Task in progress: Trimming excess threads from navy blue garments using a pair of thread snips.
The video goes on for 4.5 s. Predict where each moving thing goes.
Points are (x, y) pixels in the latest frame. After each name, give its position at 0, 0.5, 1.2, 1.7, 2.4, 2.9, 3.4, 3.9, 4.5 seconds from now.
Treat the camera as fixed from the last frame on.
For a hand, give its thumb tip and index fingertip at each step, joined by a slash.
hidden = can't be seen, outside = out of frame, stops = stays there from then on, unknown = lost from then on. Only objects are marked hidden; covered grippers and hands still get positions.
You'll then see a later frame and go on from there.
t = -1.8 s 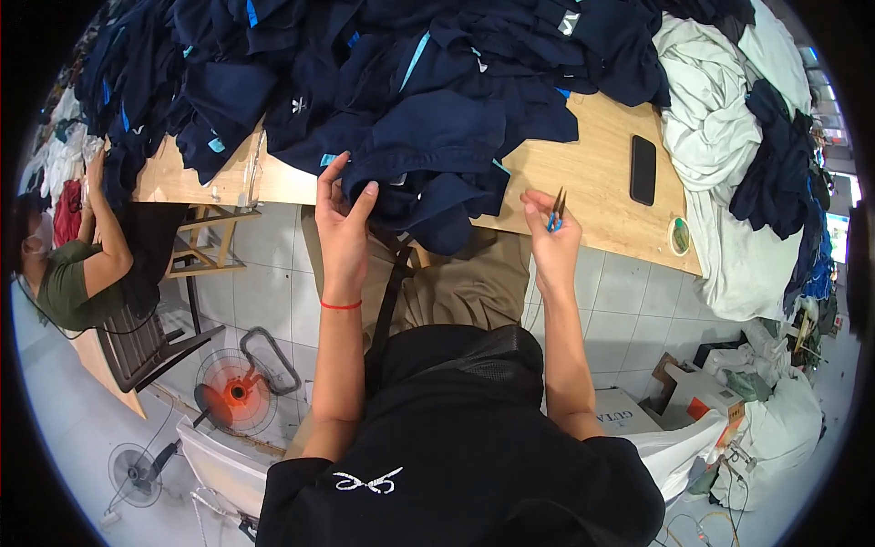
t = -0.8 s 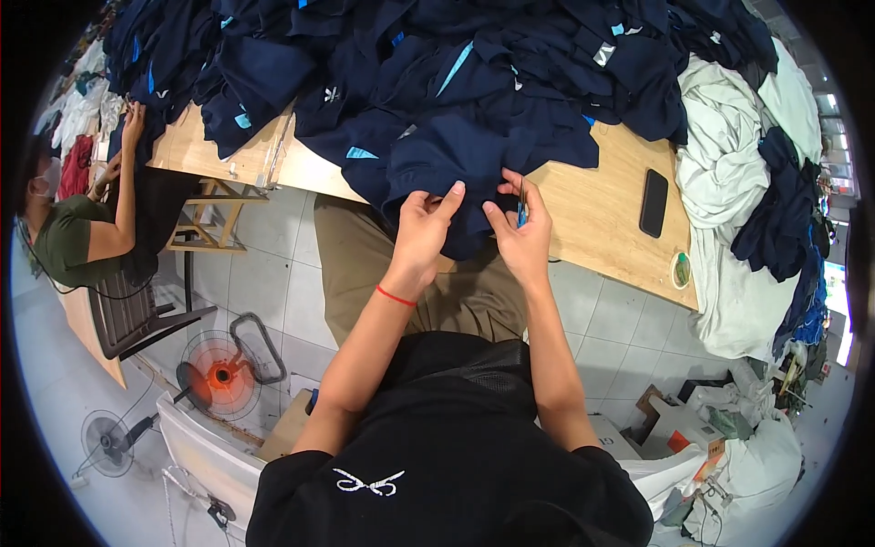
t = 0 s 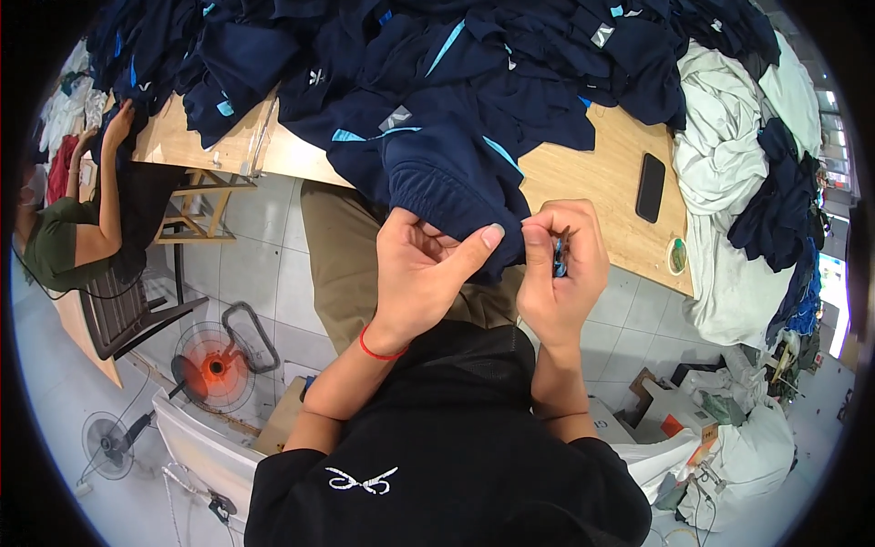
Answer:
blue-handled thread snips: (561, 254) (623, 241) (610, 269) (597, 269) (531, 273) (563, 265) (521, 268) (542, 276) (517, 271)
left hand: (487, 232)/(466, 197) (473, 228)/(450, 196) (482, 244)/(454, 219) (477, 236)/(453, 202) (469, 237)/(446, 196) (470, 240)/(448, 197) (481, 248)/(456, 213) (475, 240)/(450, 201) (470, 235)/(446, 204)
right hand: (524, 222)/(536, 225) (593, 222)/(589, 228) (561, 240)/(563, 245) (555, 243)/(568, 233) (500, 266)/(536, 242) (509, 259)/(545, 233) (508, 245)/(516, 244) (506, 245)/(524, 243) (483, 279)/(520, 249)

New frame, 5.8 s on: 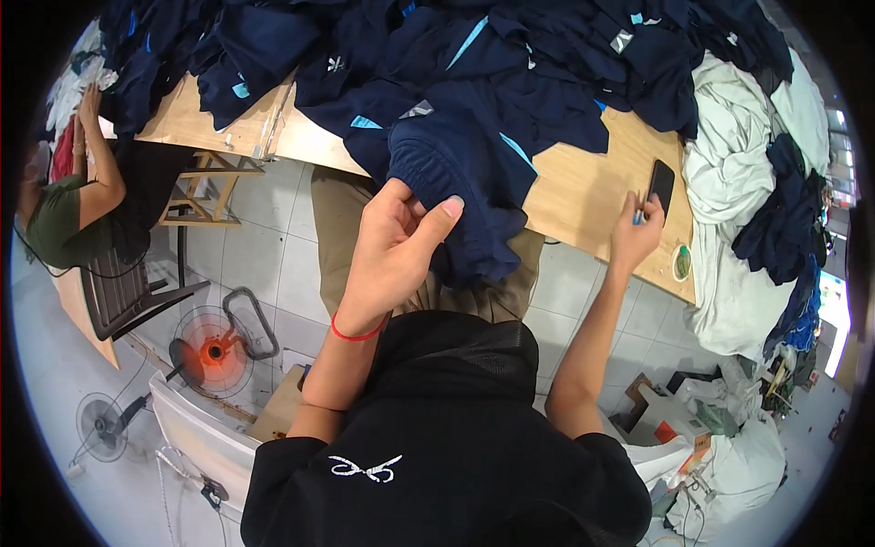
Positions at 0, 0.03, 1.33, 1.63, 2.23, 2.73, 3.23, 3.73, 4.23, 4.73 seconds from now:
blue-handled thread snips: (640, 211) (643, 215) (574, 222) (611, 242) (635, 237) (659, 245) (659, 246) (632, 260) (655, 265) (667, 260)
navy shorts with light blue trim: (458, 185) (459, 183) (465, 192) (495, 202) (462, 209) (462, 215) (472, 216) (471, 183) (477, 189) (471, 197)
left hand: (456, 204)/(452, 188) (455, 203)/(452, 186) (429, 189)/(409, 186) (467, 204)/(447, 173) (349, 163)/(377, 165) (319, 178)/(328, 196) (300, 184)/(339, 174) (245, 188)/(332, 136) (241, 191)/(320, 133) (257, 177)/(323, 123)
right hand: (628, 194)/(640, 202) (632, 196)/(643, 204) (544, 220)/(549, 207) (589, 227)/(585, 213) (617, 220)/(608, 220) (645, 220)/(634, 218) (644, 223)/(636, 212) (642, 234)/(642, 228) (670, 237)/(673, 239) (663, 248)/(657, 216)

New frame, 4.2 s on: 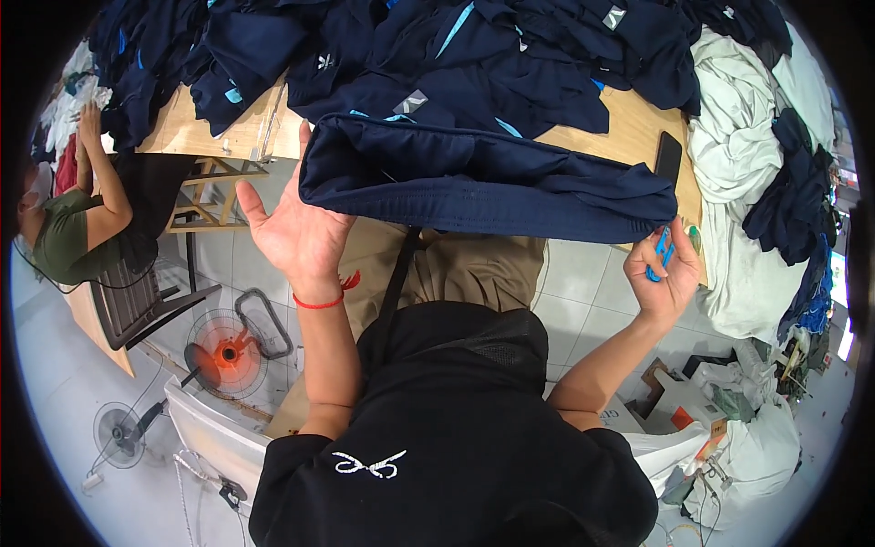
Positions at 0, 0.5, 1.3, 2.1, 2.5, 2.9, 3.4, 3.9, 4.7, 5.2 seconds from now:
blue-handled thread snips: (663, 248) (675, 242) (651, 220) (619, 203) (538, 241) (518, 241) (530, 225) (557, 216) (683, 238) (644, 231)
navy shorts with light blue trim: (472, 175) (465, 183) (463, 180) (470, 174) (453, 186) (446, 185) (443, 188) (455, 199) (509, 216) (488, 230)
left hand: (237, 192)/(312, 129) (252, 177)/(313, 119) (300, 172)/(329, 131) (513, 234)/(520, 211) (421, 170)/(451, 156) (457, 214)/(446, 165) (447, 184)/(435, 169) (440, 176)/(437, 169) (501, 243)/(496, 222) (426, 196)/(468, 163)
right hand: (677, 217)/(681, 220) (670, 229)/(662, 196) (634, 210)/(627, 184) (575, 199)/(579, 180) (505, 219)/(517, 207) (483, 224)/(503, 210) (488, 221)/(497, 215) (524, 212)/(522, 212) (666, 206)/(656, 212) (615, 197)/(611, 187)

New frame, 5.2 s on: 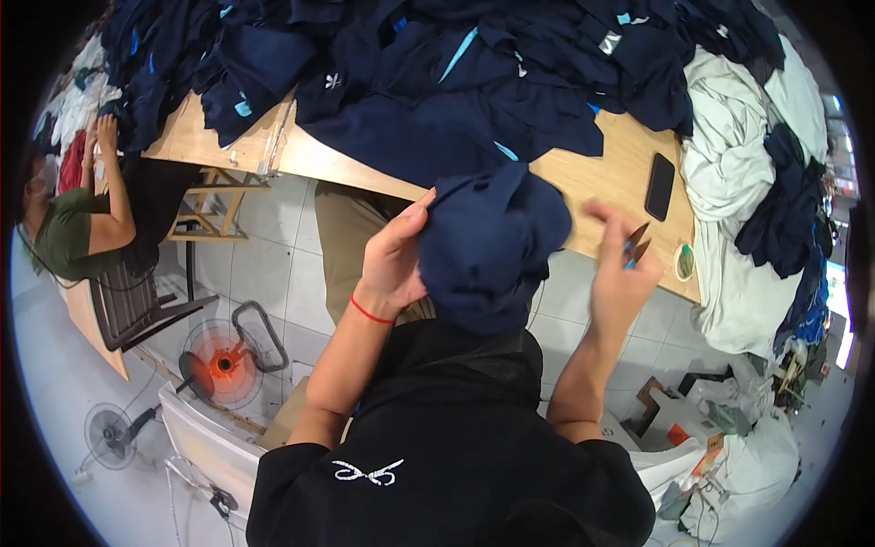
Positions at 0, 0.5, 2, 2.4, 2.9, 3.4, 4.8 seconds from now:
blue-handled thread snips: (634, 249) (544, 245) (518, 324) (611, 223) (525, 245) (558, 262) (802, 319)
navy shorts with light blue trim: (485, 249) (473, 245) (486, 236) (534, 307) (479, 259) (508, 267) (592, 71)
left hand: (427, 216)/(467, 185) (448, 237)/(455, 195) (453, 248)/(462, 201) (521, 428)/(530, 407) (496, 317)/(522, 299) (451, 298)/(496, 250) (295, 47)/outside
right hand: (606, 217)/(603, 208) (503, 249)/(506, 233) (494, 308)/(475, 283) (604, 210)/(576, 197) (499, 268)/(492, 258) (521, 268)/(534, 256) (795, 268)/(822, 247)

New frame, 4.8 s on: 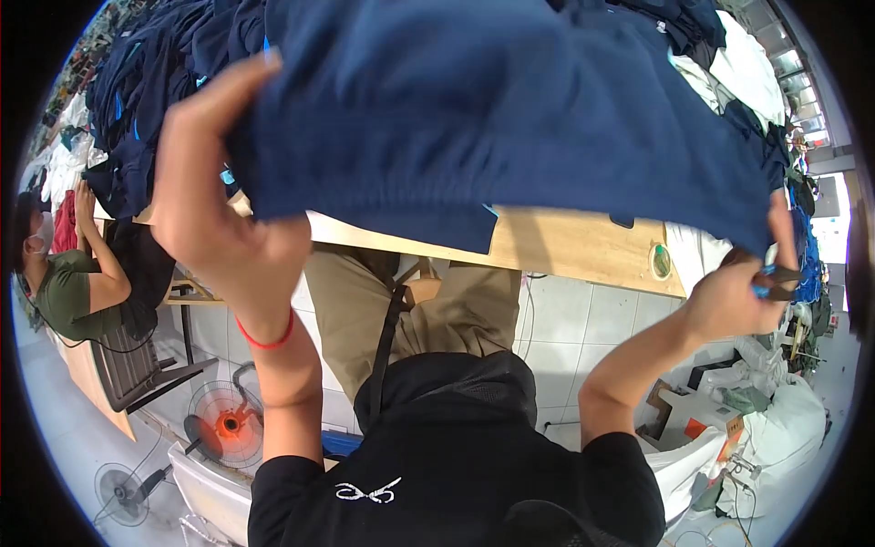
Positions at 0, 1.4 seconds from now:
blue-handled thread snips: (771, 278) (554, 257)
navy shorts with light blue trim: (499, 116) (469, 212)
left hand: (275, 132)/(268, 74) (382, 243)/(377, 232)
right hand: (753, 234)/(774, 203) (543, 243)/(532, 247)

